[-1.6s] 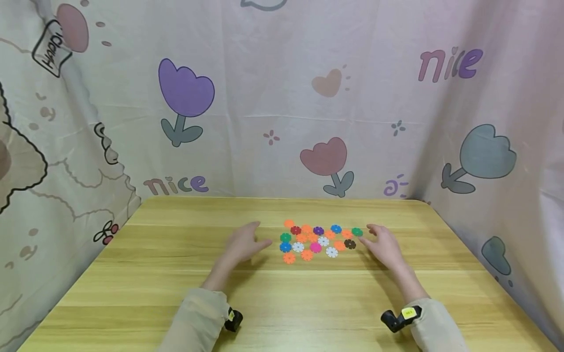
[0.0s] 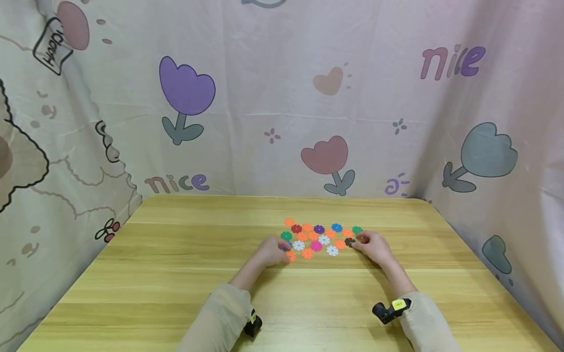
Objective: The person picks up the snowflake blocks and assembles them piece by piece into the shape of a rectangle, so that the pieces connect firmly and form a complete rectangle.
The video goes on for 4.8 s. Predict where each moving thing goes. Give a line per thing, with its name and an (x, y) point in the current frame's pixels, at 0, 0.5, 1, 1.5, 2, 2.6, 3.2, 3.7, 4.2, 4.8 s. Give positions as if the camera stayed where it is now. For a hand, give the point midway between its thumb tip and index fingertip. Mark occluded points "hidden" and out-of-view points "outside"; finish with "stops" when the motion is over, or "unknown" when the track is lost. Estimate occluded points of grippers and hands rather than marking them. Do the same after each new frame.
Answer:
orange snowflake block: (291, 257) (291, 257) (289, 258) (284, 252) (281, 243) (283, 245) (286, 244) (288, 246) stops
brown snowflake block: (349, 242) (349, 241) (353, 244) (351, 241) (331, 241) (305, 243) (297, 242) stops
left hand: (285, 260) (285, 261) (283, 263) (280, 256) (276, 246) (277, 246) (281, 246) (283, 245) (282, 247) (283, 249)
right hand: (351, 243) (347, 244) (350, 247) (348, 243) (328, 243) (300, 245) (293, 242) (291, 243) (291, 248) (290, 250)

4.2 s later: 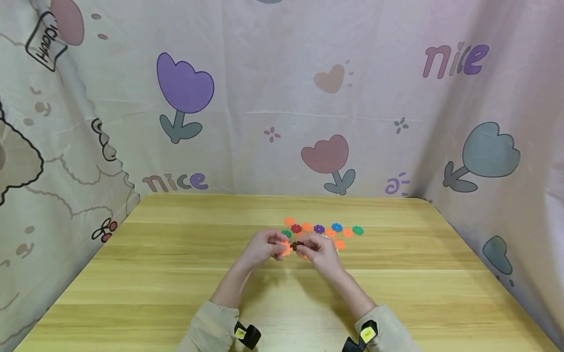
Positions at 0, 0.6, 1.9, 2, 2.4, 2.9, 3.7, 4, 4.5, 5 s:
orange snowflake block: (340, 244) (340, 244) (340, 244) (340, 244) (340, 244) (340, 244) (343, 244) (340, 244) (324, 246) (309, 247)
right hand: (292, 249) (290, 251) (293, 248) (295, 248) (325, 242) (340, 242) (338, 246) (334, 244) (317, 248) (304, 247)

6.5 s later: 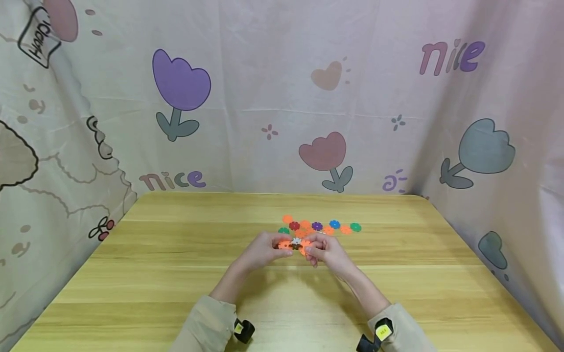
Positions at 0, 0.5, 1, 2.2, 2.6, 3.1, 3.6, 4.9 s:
orange snowflake block: (285, 245) (285, 244) (283, 247) (278, 247) (271, 245) stops
brown snowflake block: (295, 246) (296, 245) (294, 248) (286, 248) (279, 246) stops
orange snowflake block: (305, 247) (305, 245) (304, 249) (296, 250) (289, 248) stops
white snowflake block: (330, 248) (330, 248) (330, 248) (330, 248) (330, 248) (330, 248) (329, 248) (311, 247)
right hand: (298, 249) (299, 247) (296, 250) (294, 251) (313, 246) (329, 243) (325, 249) (304, 248)

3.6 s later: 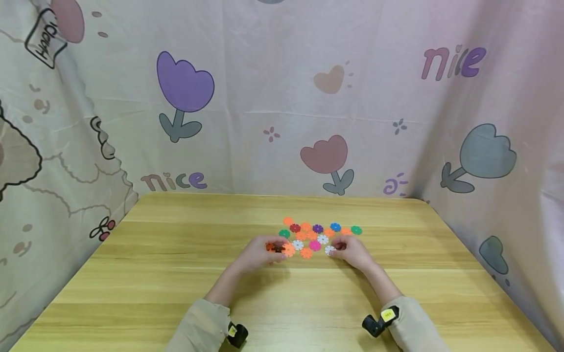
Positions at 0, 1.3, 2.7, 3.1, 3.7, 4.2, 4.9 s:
white snowflake block: (330, 250) (312, 249) (301, 247) (301, 248) (298, 250) (299, 254) (294, 251)
right hand: (326, 252) (306, 251) (298, 253) (297, 253) (295, 255) (295, 259) (321, 245)

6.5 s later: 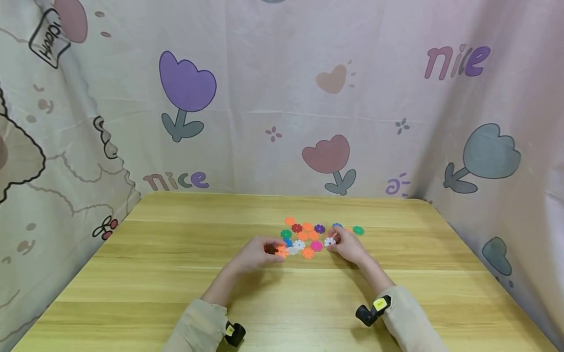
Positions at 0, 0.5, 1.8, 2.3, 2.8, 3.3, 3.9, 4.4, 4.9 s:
white snowflake block: (330, 242) (327, 250) (304, 250) (302, 251) (304, 251) (302, 251) (302, 253) (297, 252) (294, 253)
left hand: (280, 256) (279, 255) (282, 256) (282, 257) (284, 256) (281, 256) (280, 254) (287, 256) (292, 259)
right hand: (324, 244) (322, 252) (299, 250) (298, 253) (299, 253) (297, 252) (297, 254) (294, 254) (293, 256)

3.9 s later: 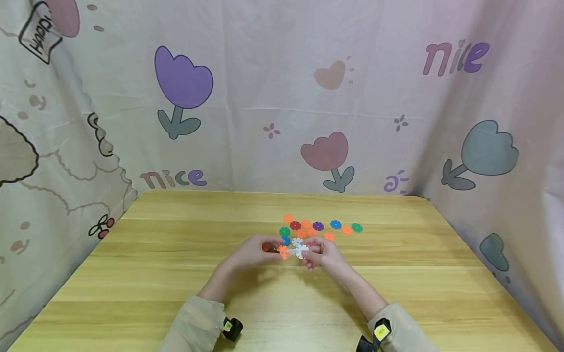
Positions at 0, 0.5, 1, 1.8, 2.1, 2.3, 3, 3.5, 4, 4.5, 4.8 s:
orange snowflake block: (283, 252) (277, 250) (277, 250) (270, 250) stops
white snowflake block: (293, 251) (286, 251) (283, 252) (276, 252) stops
white snowflake block: (301, 251) (296, 251) (293, 252) (286, 253) stops
orange snowflake block: (330, 237) (330, 237) (330, 237) (330, 237) (330, 237) (330, 237) (329, 236) (332, 238) (326, 246) (308, 248) (304, 249)
left hand: (279, 252) (286, 254) (291, 257) (281, 256) stops
right hand: (296, 252) (293, 252) (291, 254) (322, 240) (333, 234) (332, 234) (325, 236) (327, 240) (322, 246) (302, 250) (297, 251)

